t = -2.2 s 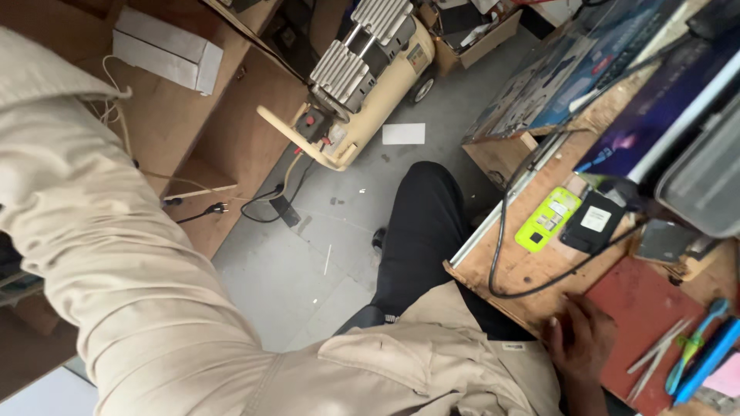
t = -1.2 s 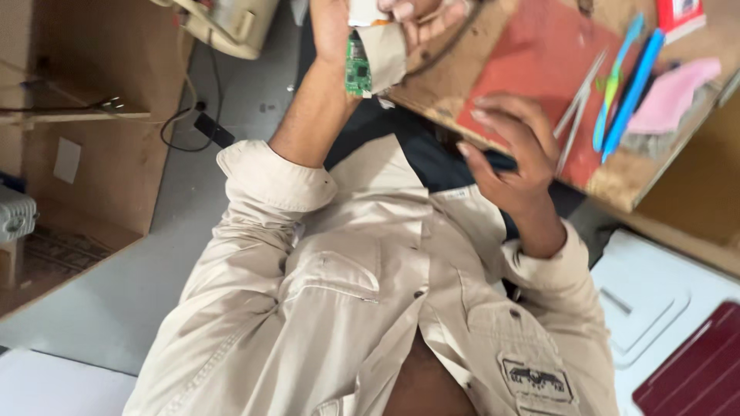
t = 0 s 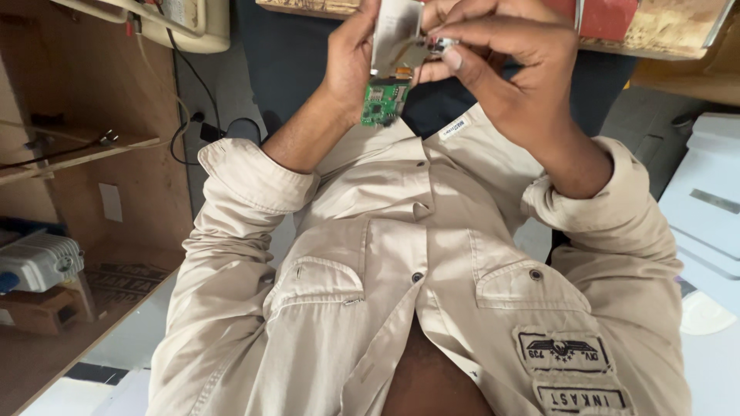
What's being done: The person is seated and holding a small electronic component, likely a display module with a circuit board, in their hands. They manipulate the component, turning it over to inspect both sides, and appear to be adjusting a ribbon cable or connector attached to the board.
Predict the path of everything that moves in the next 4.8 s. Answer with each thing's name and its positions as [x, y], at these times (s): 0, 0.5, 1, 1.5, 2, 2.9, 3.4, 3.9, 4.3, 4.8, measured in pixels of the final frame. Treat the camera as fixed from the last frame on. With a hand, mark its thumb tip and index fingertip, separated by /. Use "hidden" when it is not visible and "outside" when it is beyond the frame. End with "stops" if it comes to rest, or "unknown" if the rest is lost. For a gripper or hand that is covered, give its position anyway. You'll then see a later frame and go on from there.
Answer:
display module with green circuit board: [393, 64] [430, 98] [426, 78] [447, 67] [452, 67] [478, 56] [490, 75] [481, 71] [481, 67] [480, 58]
left hand: outside [444, 75]/[489, 45] [420, 69]/[444, 37] [435, 22]/[428, 14] [412, 6]/[421, 7] [461, 75]/[449, 54] [468, 92]/[456, 70] [463, 61]/[470, 59] [457, 51]/[463, 60] [472, 60]/[476, 50]
right hand: [444, 49]/[440, 41] [512, 36]/[516, 55] [449, 87]/[449, 89] [449, 70]/[449, 71] [459, 57]/[461, 62] [506, 33]/[504, 41] [523, 54]/[541, 56] [500, 45]/[499, 54] [503, 43]/[496, 53] [505, 38]/[537, 6]

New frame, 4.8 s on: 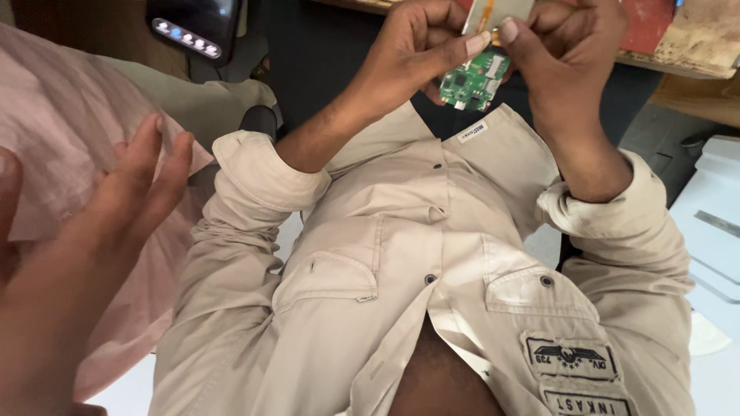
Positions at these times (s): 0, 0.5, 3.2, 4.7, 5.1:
display module with green circuit board: [486, 44] [513, 36] [510, 41] [506, 35] [507, 35]
black smartphone: [192, 23] outside hidden outside outside
left hand: [478, 44]/[482, 36] outside unknown
right hand: [512, 23]/outside [552, 12]/[582, 2] [529, 26]/outside [523, 28]/outside [525, 26]/outside

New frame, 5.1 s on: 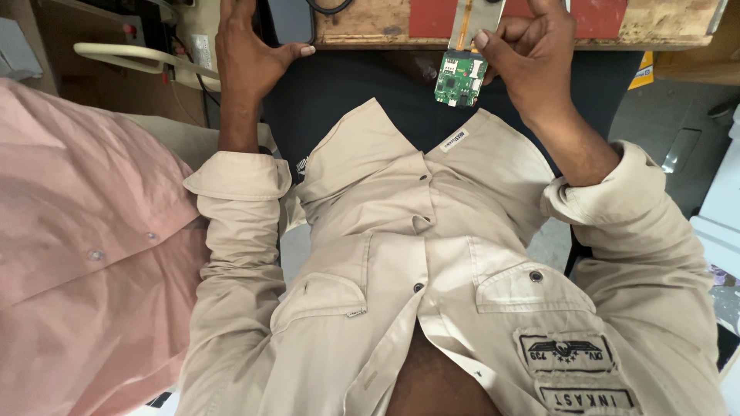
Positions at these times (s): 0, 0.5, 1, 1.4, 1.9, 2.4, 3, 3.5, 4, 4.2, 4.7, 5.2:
display module with green circuit board: [468, 46] [468, 47] [472, 42] [477, 38] [476, 38] [478, 41] [439, 63] [438, 72] [439, 79] [436, 77] [442, 82] [443, 85]
left hand: [308, 53]/outside [310, 50]/outside [313, 49]/[270, 1] [308, 58]/outside [302, 53]/[263, 2] [295, 6]/outside [433, 68]/[441, 55] [432, 74]/[433, 75] [429, 80]/[432, 79] [430, 80]/[431, 84] [432, 86]/[433, 86] [437, 90]/[441, 84]
right hand: [482, 36]/outside [483, 38]/outside [490, 31]/outside [495, 20]/outside [493, 16]/[506, 18] [496, 18]/[490, 24] [457, 63]/[476, 4] [469, 49]/[471, 24] [478, 44]/[484, 31] [461, 57]/[472, 45] [483, 38]/[484, 16] [482, 37]/[481, 17]

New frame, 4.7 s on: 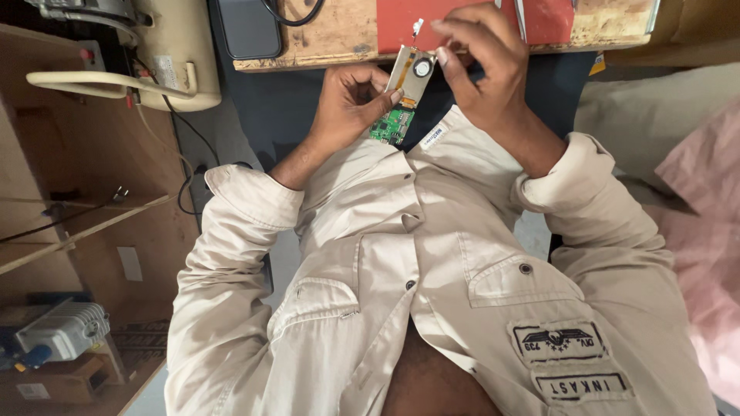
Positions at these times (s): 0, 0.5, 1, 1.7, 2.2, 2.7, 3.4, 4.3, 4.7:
display module with green circuit board: [406, 91] [407, 95] [405, 89] [401, 78] [396, 70] [398, 72] stops
left hand: [396, 96]/[398, 96] [402, 100]/[405, 93] [398, 94]/[401, 87] [394, 82]/[398, 71] [389, 77]/[392, 65] [388, 77]/[390, 65] [389, 84]/[392, 69] stops
right hand: [439, 48]/[438, 27] [438, 46]/[436, 28] [440, 46]/[443, 29] [434, 59]/[435, 35] [432, 62]/[429, 36] [445, 43]/[429, 52] [431, 58]/[431, 48] [438, 47]/[437, 38] [434, 50]/[436, 37]

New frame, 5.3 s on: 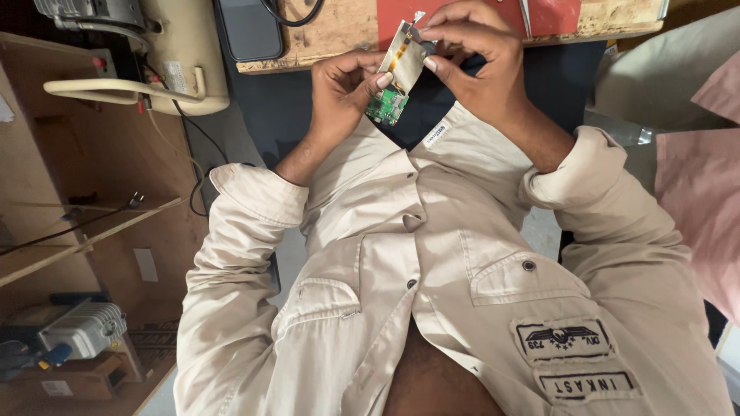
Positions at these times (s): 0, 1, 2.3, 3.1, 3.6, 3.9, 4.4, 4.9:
left hand: [389, 76]/[393, 61] [391, 77]/[395, 62] [391, 76]/[391, 68] [391, 84]/[387, 84] [390, 84]/[387, 88] [387, 79]/[380, 84] [392, 86]/[388, 88] [391, 82]/[386, 87]
right hand: [430, 59]/[427, 37] [436, 55]/[429, 30] [443, 46]/[441, 26] [434, 54]/[433, 49] [436, 55]/[432, 50] [442, 45]/[437, 37] [433, 52]/[435, 49] [436, 57]/[431, 37]

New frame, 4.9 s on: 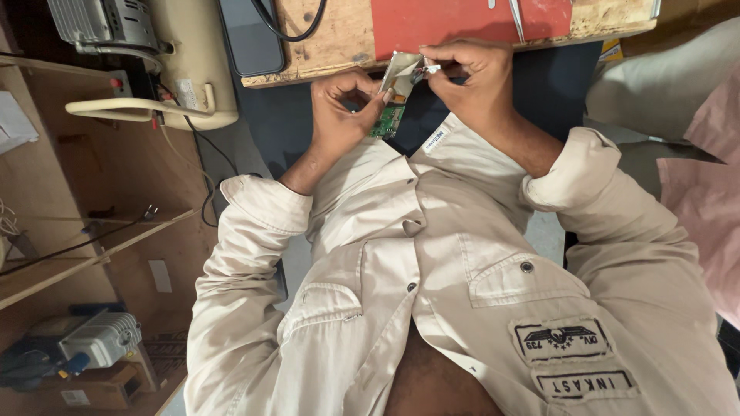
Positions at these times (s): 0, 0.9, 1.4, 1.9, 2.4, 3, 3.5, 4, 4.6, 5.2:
left hand: [387, 93]/[382, 98] [391, 96]/[385, 100] [384, 91]/[381, 93] [395, 99]/[388, 104] [403, 105]/[395, 106] [399, 90]/[399, 70] [396, 89]/[398, 76] [398, 94]/[397, 82] [402, 98]/[404, 80] [403, 101]/[402, 77]
right hand: [430, 68]/[423, 49] [431, 68]/[424, 52] [425, 62]/[425, 50] [425, 60]/[427, 50] [426, 57]/[427, 47] [416, 70]/[415, 57] [412, 80]/[412, 69] [411, 80]/[412, 71] [413, 83]/[419, 78] [416, 87]/[416, 77]

